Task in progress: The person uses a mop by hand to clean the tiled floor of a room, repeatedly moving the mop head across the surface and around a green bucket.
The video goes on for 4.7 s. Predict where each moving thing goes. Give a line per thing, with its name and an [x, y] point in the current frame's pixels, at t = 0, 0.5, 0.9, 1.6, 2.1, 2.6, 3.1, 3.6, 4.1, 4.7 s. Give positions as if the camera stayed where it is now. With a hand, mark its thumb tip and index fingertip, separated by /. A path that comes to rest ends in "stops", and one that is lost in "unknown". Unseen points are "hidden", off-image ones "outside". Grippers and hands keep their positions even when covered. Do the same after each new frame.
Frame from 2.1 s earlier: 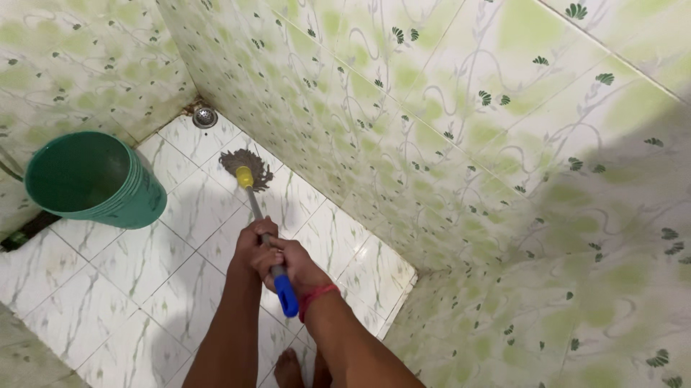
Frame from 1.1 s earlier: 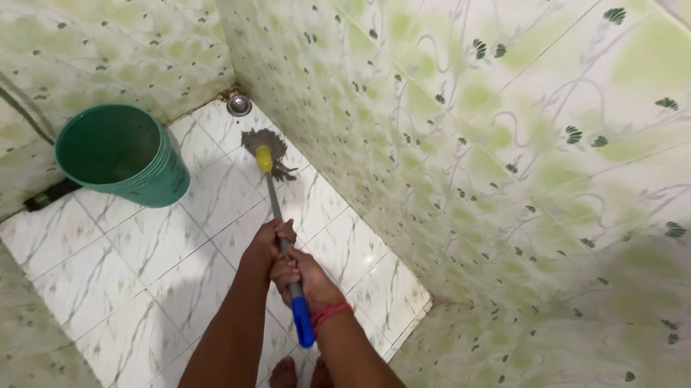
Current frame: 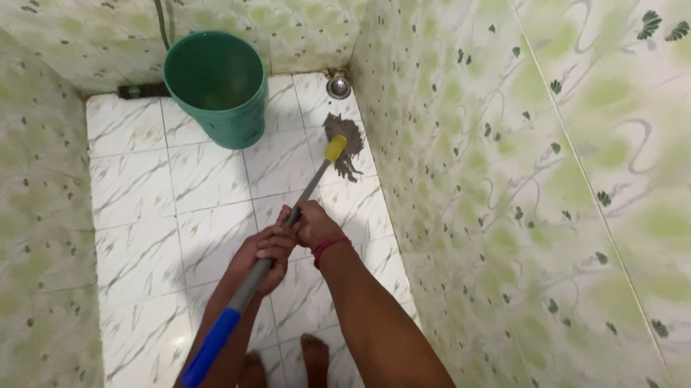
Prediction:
string mop with grey pole, yellow socket and blue grip: [299, 205] [326, 209] [330, 223] [332, 209] [312, 215] [297, 202] [226, 212] [279, 215] [342, 227] [356, 233]
left hand: [278, 223]/[286, 216] [309, 237]/[316, 224] [307, 265]/[321, 263] [314, 244]/[332, 239] [278, 246]/[284, 247] [268, 234]/[285, 230] [215, 244]/[228, 233] [258, 259]/[283, 277] [515, 351]/[449, 332] [378, 197]/[358, 212]
right hand: [295, 208]/[288, 209] [326, 210]/[319, 214] [323, 224]/[324, 236] [333, 206]/[334, 220] [312, 215]/[308, 220] [298, 201]/[297, 204] [224, 212]/[233, 215] [289, 204]/[272, 211] [375, 218]/[336, 217] [380, 217]/[353, 223]

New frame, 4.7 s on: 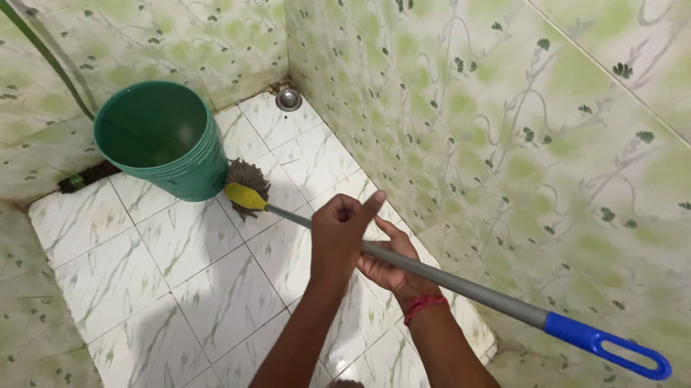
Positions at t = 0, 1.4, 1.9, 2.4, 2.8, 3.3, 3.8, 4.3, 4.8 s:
string mop with grey pole, yellow socket and blue grip: [362, 247] [389, 255] [391, 259] [424, 272] [392, 258] [396, 256] [401, 250] [391, 252] [397, 256]
left hand: [379, 201]/[362, 225] [367, 230]/[373, 236] [379, 243]/[383, 245] [415, 249]/[418, 251] [380, 232]/[384, 234] [387, 232]/[391, 236] [387, 215]/[393, 219] [376, 224]/[379, 226] [381, 229]/[384, 230]
right hand: [381, 221]/[355, 238] [379, 260]/[396, 253] [388, 268]/[409, 275] [414, 284]/[439, 300] [383, 271]/[403, 282] [394, 271]/[406, 280] [401, 275]/[414, 284] [390, 273]/[408, 281] [397, 275]/[415, 287]

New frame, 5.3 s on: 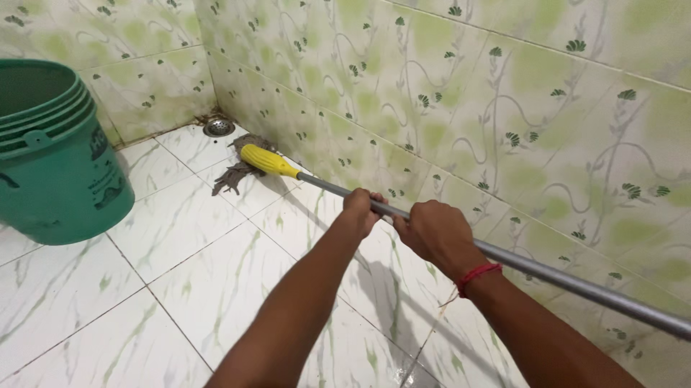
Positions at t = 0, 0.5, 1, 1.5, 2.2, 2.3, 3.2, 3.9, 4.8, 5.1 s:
string mop with grey pole, yellow socket and blue grip: [389, 211] [396, 217] [392, 215] [376, 203] [366, 216] [373, 218] [425, 216] [366, 211] [361, 214] [341, 215]
left hand: [369, 192]/[371, 192] [368, 203]/[371, 207] [363, 201]/[363, 208] [350, 175]/[351, 183] [343, 196]/[350, 200] [348, 198]/[354, 200] [401, 199]/[390, 206] [340, 193]/[343, 199] [341, 195]/[338, 205] [315, 194]/[322, 200]
right hand: [397, 220]/[423, 236] [409, 226]/[440, 231] [406, 228]/[435, 234] [385, 213]/[405, 216] [368, 214]/[387, 236] [374, 218]/[404, 247] [443, 226]/[473, 237] [373, 222]/[403, 231] [369, 227]/[399, 232] [344, 226]/[373, 234]

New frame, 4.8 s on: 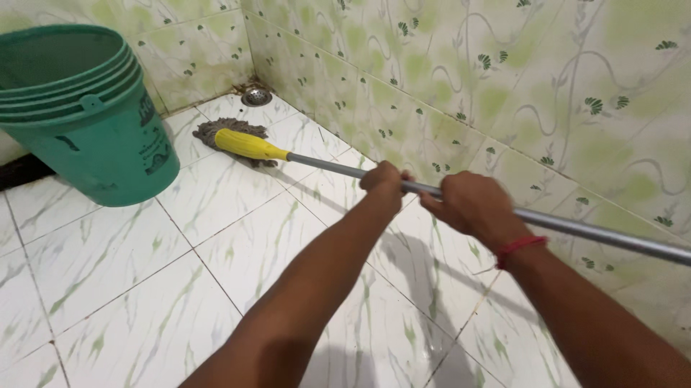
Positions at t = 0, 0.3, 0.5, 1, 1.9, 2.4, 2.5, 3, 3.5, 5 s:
string mop with grey pole, yellow socket and blue grip: [410, 186] [389, 187] [415, 191] [464, 189] [382, 176] [403, 180] [412, 183] [527, 200] [523, 198] [389, 154]
left hand: [389, 167]/[383, 178] [362, 165]/[368, 172] [389, 170]/[378, 182] [443, 173]/[423, 185] [361, 162]/[352, 171] [384, 164]/[386, 164] [396, 167]/[398, 167] [503, 180]/[502, 182] [502, 180]/[506, 182] [375, 140]/[377, 140]
right hand: [422, 200]/[453, 206] [395, 198]/[425, 207] [428, 203]/[457, 213] [484, 205]/[517, 219] [396, 186]/[424, 193] [414, 190]/[438, 205] [425, 194]/[448, 208] [552, 216]/[577, 226] [555, 218]/[594, 234] [398, 168]/[432, 179]

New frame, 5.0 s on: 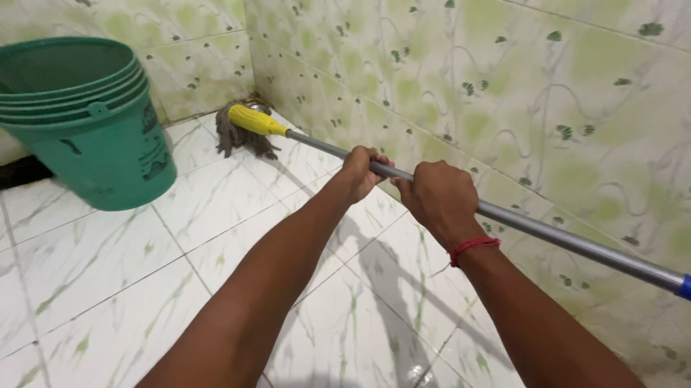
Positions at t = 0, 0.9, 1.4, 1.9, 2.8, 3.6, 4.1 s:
string mop with grey pole, yellow socket and blue grip: [387, 170] [381, 195] [447, 217] [473, 215] [425, 218] [497, 234] [504, 219]
left hand: [373, 157]/[376, 157] [352, 180]/[342, 192] [425, 201]/[399, 212] [453, 202]/[432, 209] [399, 197]/[382, 208] [474, 216]/[456, 219] [484, 204]/[461, 210]
right hand: [393, 184]/[426, 196] [386, 203]/[416, 216] [463, 224]/[494, 249] [489, 226]/[519, 245] [430, 219]/[462, 242] [512, 245]/[548, 278] [524, 235]/[562, 250]

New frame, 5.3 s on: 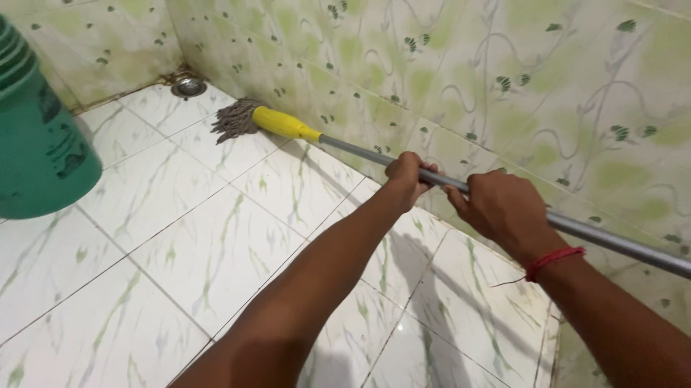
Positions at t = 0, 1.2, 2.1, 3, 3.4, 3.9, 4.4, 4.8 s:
string mop with grey pole, yellow socket and blue grip: [435, 178] [316, 151] [360, 197] [266, 176] [287, 167] [286, 164] [321, 173] [373, 183]
left hand: [418, 163]/[421, 162] [287, 131]/[296, 140] [336, 178]/[340, 180] [245, 157]/[252, 157] [273, 147]/[273, 148] [272, 142]/[280, 141] [306, 155]/[293, 156] [354, 168]/[316, 182]
right hand: [449, 193]/[483, 205] [321, 161]/[356, 160] [393, 205]/[419, 225] [271, 176]/[289, 202] [298, 178]/[321, 197] [296, 169]/[297, 178] [332, 185]/[343, 191] [397, 198]/[411, 197]

